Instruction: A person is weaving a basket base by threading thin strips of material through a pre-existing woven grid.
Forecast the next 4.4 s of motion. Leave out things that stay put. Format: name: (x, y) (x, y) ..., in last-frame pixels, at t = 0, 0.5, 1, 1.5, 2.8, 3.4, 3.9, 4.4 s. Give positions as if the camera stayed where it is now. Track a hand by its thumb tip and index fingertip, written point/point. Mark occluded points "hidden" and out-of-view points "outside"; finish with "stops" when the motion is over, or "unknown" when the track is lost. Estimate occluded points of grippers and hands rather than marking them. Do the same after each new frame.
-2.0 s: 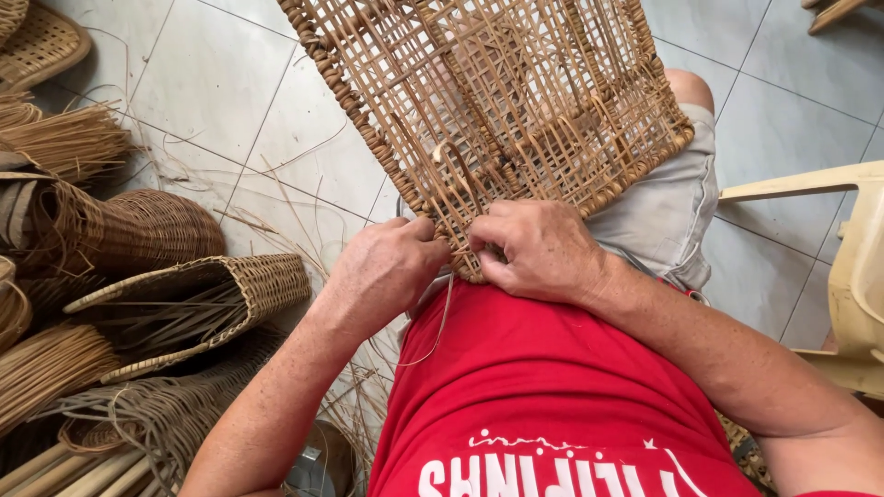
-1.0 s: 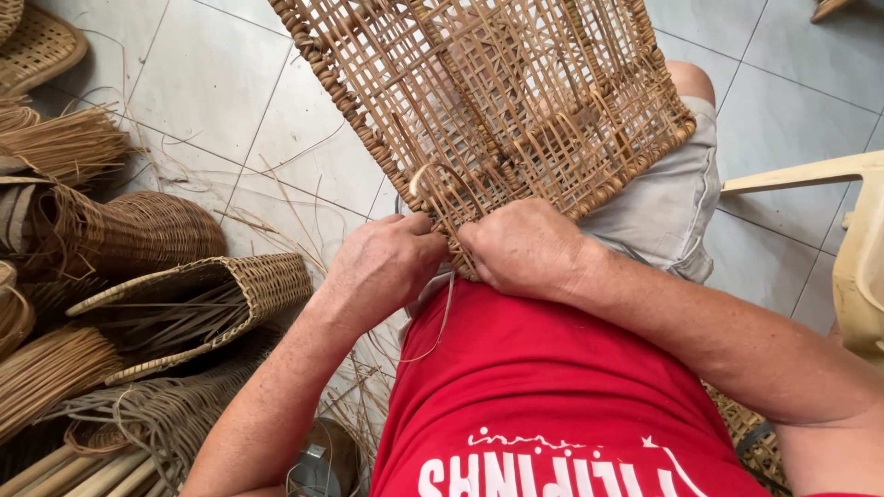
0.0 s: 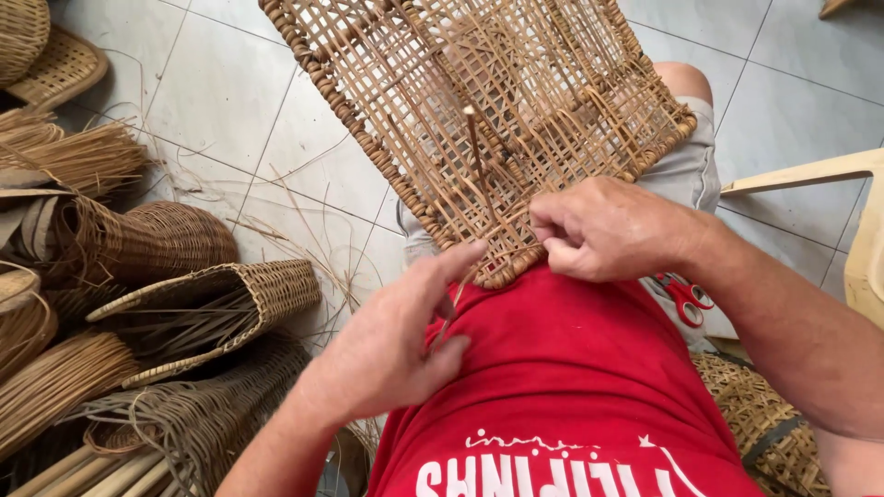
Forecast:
thin rattan weaving strip: (463, 290) (600, 190) (509, 246) (456, 270) (440, 288) (421, 280) (418, 270) (427, 284)
left hand: (454, 341)/(482, 245) (471, 310)/(479, 270) (462, 328)/(455, 262) (422, 293)/(403, 252) (443, 312)/(434, 302) (413, 302)/(402, 296) (390, 271)/(393, 261) (416, 303)/(413, 301)
right hand: (563, 248)/(564, 247) (692, 156)/(685, 159) (578, 217)/(567, 195) (505, 237)/(514, 234) (499, 252)/(506, 249) (473, 245)/(480, 244) (476, 247)/(481, 243) (481, 244)/(484, 244)

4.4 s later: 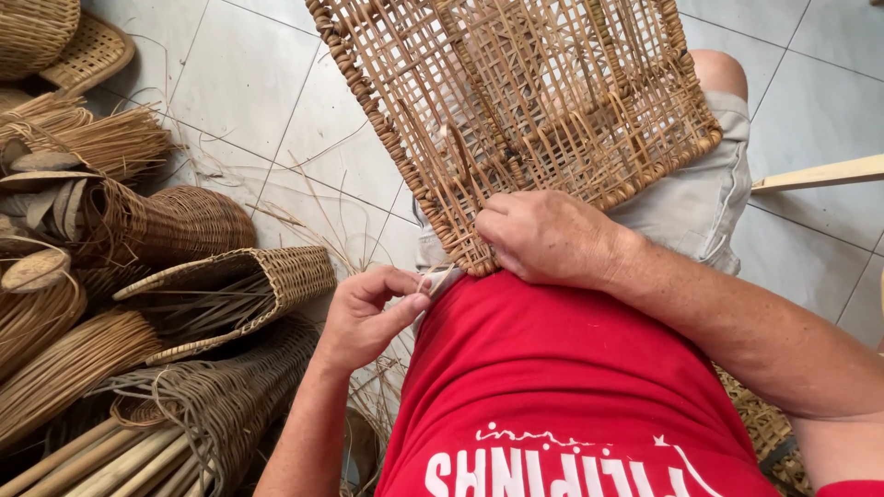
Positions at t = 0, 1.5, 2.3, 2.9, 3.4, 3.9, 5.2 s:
thin rattan weaving strip: (437, 279) (452, 263) (505, 229) (551, 193) (566, 197) (572, 195) (524, 186)
left hand: (425, 297)/(422, 295) (441, 278)/(435, 276) (455, 289)/(461, 284) (461, 265)/(459, 260) (474, 259)/(477, 244) (468, 247)/(458, 187) (411, 145)/(403, 149)
right hand: (492, 240)/(496, 241) (484, 229)/(517, 238) (543, 207)/(559, 214) (627, 145)/(635, 153) (635, 120)/(647, 136) (642, 124)/(647, 136) (585, 127)/(563, 164)

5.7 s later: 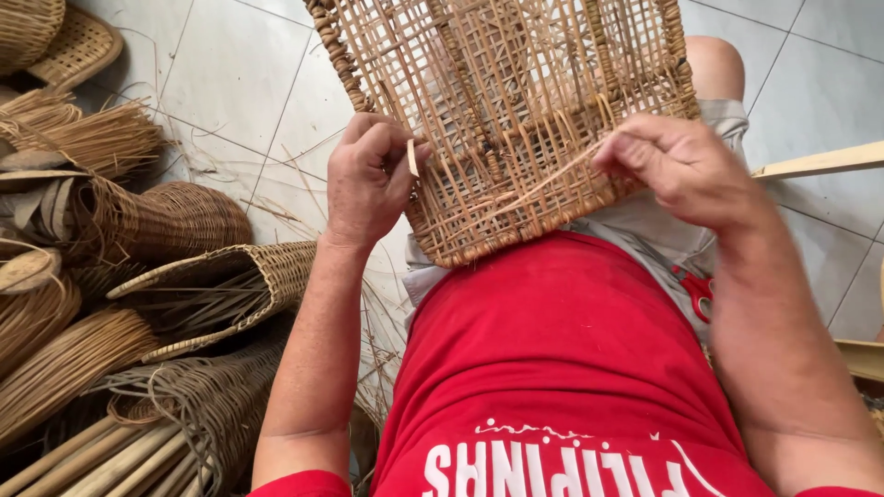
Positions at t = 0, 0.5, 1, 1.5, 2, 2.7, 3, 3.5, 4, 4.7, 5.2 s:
woven wicker basket base: (506, 102) (507, 97) (505, 95) (500, 87) (492, 72) (491, 74) (492, 82) (494, 80) (492, 79) (503, 81) (503, 72)
thin rattan weaving strip: (555, 175) (555, 160) (551, 161) (538, 172) hidden hidden hidden hidden hidden hidden hidden
left hand: (428, 141)/(411, 147) (419, 134)/(407, 140) (423, 136)/(410, 142) (428, 140)/(414, 145) (430, 154)/(405, 129) (474, 272)/(456, 235) (470, 263)/(456, 234) (473, 259)/(451, 230) (473, 262)/(453, 234) (464, 256)/(450, 232) (456, 252)/(451, 233)
right hand: (618, 141)/(598, 149) (469, 240)/(462, 232) (461, 232)/(469, 226) (468, 230)/(483, 233) (474, 239)/(486, 234) (473, 238)/(488, 236) (473, 235)/(489, 233) (468, 233)/(486, 231) (397, 157)/(428, 170) (392, 133)/(430, 150) (393, 129)/(429, 139)

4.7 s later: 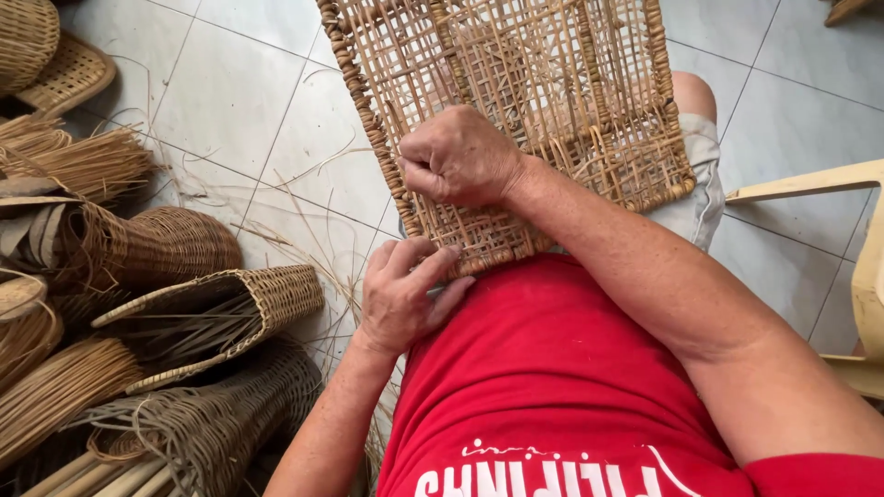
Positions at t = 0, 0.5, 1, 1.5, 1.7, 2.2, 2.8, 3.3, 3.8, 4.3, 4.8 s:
thin rattan weaving strip: hidden hidden hidden hidden hidden (522, 226) (555, 217) (579, 239) (526, 251) (425, 287) (440, 277)
left hand: (469, 275)/(456, 252) (461, 271)/(456, 253) (460, 271)/(449, 244) (455, 269)/(453, 252) (459, 273)/(454, 254) (464, 274)/(460, 255) (462, 262)/(458, 233) (592, 255)/(613, 193) (472, 287)/(477, 264) (483, 271)/(490, 240) (497, 246)/(499, 226)
right hand: (400, 158)/(436, 173) (401, 154)/(435, 164) (403, 148)/(433, 168) (403, 145)/(431, 167) (401, 160)/(415, 169) (570, 217)/(565, 200) (620, 185)/(611, 176) (601, 249)/(591, 227) (603, 228)/(576, 235) (479, 247)/(485, 273) (496, 234)/(484, 252)

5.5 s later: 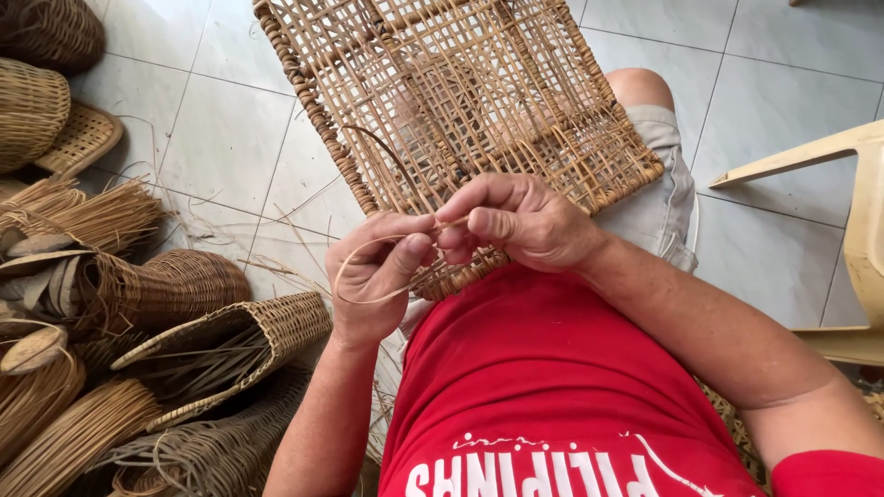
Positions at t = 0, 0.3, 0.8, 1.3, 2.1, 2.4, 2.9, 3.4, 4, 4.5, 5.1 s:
woven wicker basket base: (453, 119) (453, 119) (453, 119) (455, 119) (456, 120) (458, 122) (457, 124) (461, 124) (459, 128) (462, 122) (464, 133)
thin rattan weaving strip: (345, 262) (347, 265) (339, 267) (394, 299) (391, 308) (380, 312) (393, 324) (397, 327) (411, 324) (398, 332) (422, 347)
left hand: (422, 237)/(428, 222) (422, 237)/(426, 219) (417, 235)/(417, 219) (425, 252)/(426, 246) (433, 263)/(432, 260) (428, 269)/(426, 261) (434, 263)/(428, 260) (442, 263)/(427, 262) (441, 249)/(428, 264) (437, 272)/(427, 273) (430, 280)/(428, 277)
right hand: (467, 221)/(442, 214) (476, 217)/(443, 223) (460, 239)/(445, 229) (459, 327)/(431, 308) (460, 337)/(436, 321) (454, 341)/(426, 333) (456, 345)/(423, 337) (456, 347)/(424, 338) (454, 346)/(421, 341) (456, 346)/(422, 339) (469, 278)/(439, 265)

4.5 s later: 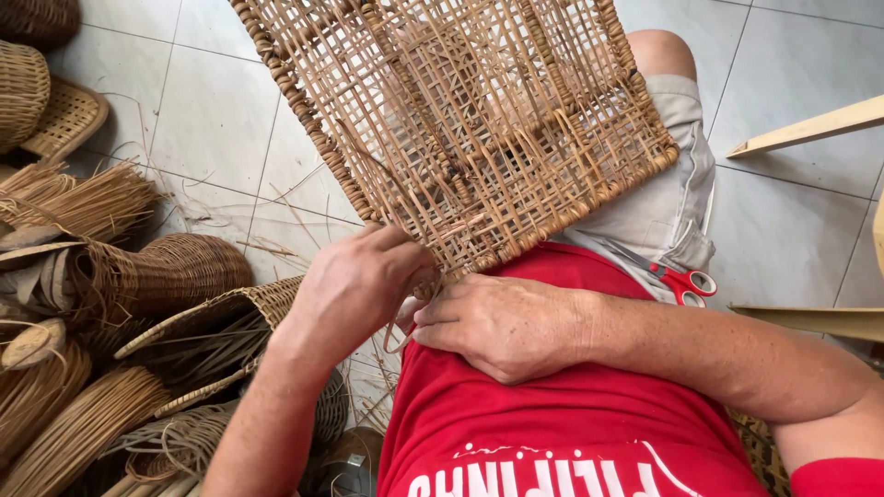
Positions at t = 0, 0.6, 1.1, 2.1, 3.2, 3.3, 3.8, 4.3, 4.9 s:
woven wicker basket base: (456, 105) (453, 119) (447, 121) (448, 120) (436, 114) (438, 106) (432, 95) (441, 98) (442, 99)
thin rattan weaving strip: (391, 335) (416, 351) (426, 345) (419, 343) (405, 310) (392, 292) (459, 223) (520, 216) (555, 201)
left hand: (431, 272)/(421, 272) (424, 279)/(422, 275) (421, 271)/(418, 277) (407, 263)/(411, 271) (431, 270)/(420, 270) (427, 283)/(429, 266) (444, 277)/(438, 266) (425, 275)/(421, 284) (438, 274)/(438, 276)
right hand: (452, 350)/(417, 342) (465, 280)/(432, 265) (447, 263)/(443, 259) (444, 250)/(449, 248) (469, 238)/(477, 242) (471, 232)/(478, 237) (495, 213)/(499, 211) (612, 190)/(605, 192) (548, 226)/(531, 177)

